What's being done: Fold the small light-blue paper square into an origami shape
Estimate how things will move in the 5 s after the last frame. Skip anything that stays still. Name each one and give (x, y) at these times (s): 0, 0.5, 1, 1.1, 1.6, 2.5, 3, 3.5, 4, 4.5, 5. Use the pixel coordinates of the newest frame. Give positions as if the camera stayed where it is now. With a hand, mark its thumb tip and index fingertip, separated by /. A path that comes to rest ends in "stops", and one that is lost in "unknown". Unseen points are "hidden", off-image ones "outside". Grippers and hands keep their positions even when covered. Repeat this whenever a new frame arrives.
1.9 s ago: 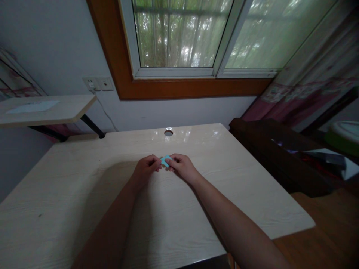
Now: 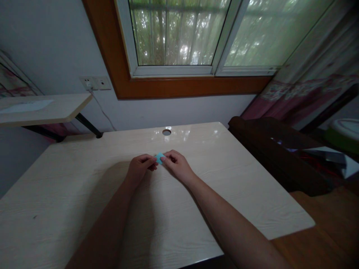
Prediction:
left hand: (156, 158)/(157, 162) (158, 158)/(159, 162) (158, 160)/(160, 164) (158, 159)/(159, 163) (150, 154)/(152, 157) (160, 162)/(160, 161) (160, 164)/(162, 162) (157, 160)/(158, 159) (160, 161)/(159, 162) (156, 159)/(156, 161) (159, 161)/(159, 160)

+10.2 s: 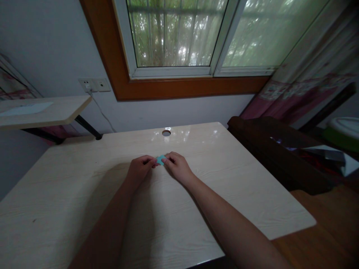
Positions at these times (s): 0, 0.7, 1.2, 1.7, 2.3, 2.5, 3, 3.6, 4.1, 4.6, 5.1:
left hand: (156, 160)/(157, 163) (149, 154)/(152, 155) (157, 161)/(157, 162) (152, 156)/(152, 159) (152, 156)/(152, 163) (153, 157)/(153, 163) (155, 159)/(154, 161) (153, 157)/(153, 159) (159, 162)/(158, 161) (154, 159)/(154, 162) (158, 162)/(158, 161)
right hand: (163, 159)/(163, 163) (166, 156)/(166, 160) (163, 159)/(162, 163) (164, 159)/(162, 163) (164, 159)/(162, 156) (165, 160)/(161, 154) (162, 162)/(159, 160) (161, 166)/(160, 168) (163, 160)/(161, 164) (162, 163)/(159, 160) (163, 162)/(159, 161)

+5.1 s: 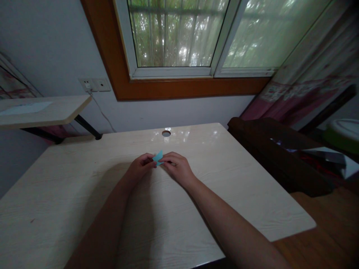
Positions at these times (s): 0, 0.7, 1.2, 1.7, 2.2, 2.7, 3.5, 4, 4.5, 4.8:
left hand: (157, 163)/(157, 162) (156, 163)/(154, 152) (157, 164)/(156, 153) (157, 162)/(155, 154) (159, 165)/(156, 159) (158, 163)/(157, 162) (159, 163)/(154, 158) (161, 165)/(155, 154) stops

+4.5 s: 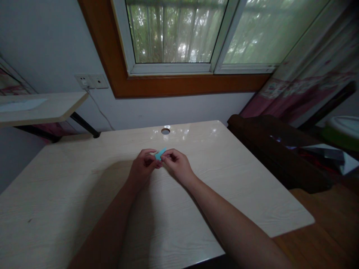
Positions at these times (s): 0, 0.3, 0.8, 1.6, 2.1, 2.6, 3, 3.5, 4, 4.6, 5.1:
left hand: (160, 162)/(155, 152) (159, 161)/(155, 152) (161, 162)/(156, 151) (160, 162)/(156, 152) (159, 161)/(156, 151) (161, 162)/(156, 151) (161, 162)/(156, 151) (161, 162)/(156, 150) (159, 160)/(157, 154) (160, 160)/(159, 162) (160, 161)/(158, 164)
right hand: (162, 157)/(163, 157) (162, 158)/(163, 157) (163, 157)/(163, 157) (162, 159)/(167, 154) (162, 159)/(167, 154) (163, 158)/(167, 154) (165, 156)/(170, 153) (162, 159)/(167, 149) (164, 156)/(170, 148) (162, 159)/(167, 150) (164, 159)/(168, 150)

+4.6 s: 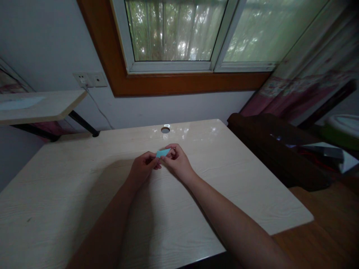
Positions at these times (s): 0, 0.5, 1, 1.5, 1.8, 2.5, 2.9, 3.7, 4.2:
right hand: (162, 158)/(166, 149) (164, 158)/(168, 149) (166, 155)/(171, 147) (163, 156)/(167, 145) (162, 158)/(166, 146) (166, 153)/(170, 145) (161, 159)/(164, 148) (166, 153)/(165, 148) (162, 158)/(162, 156)

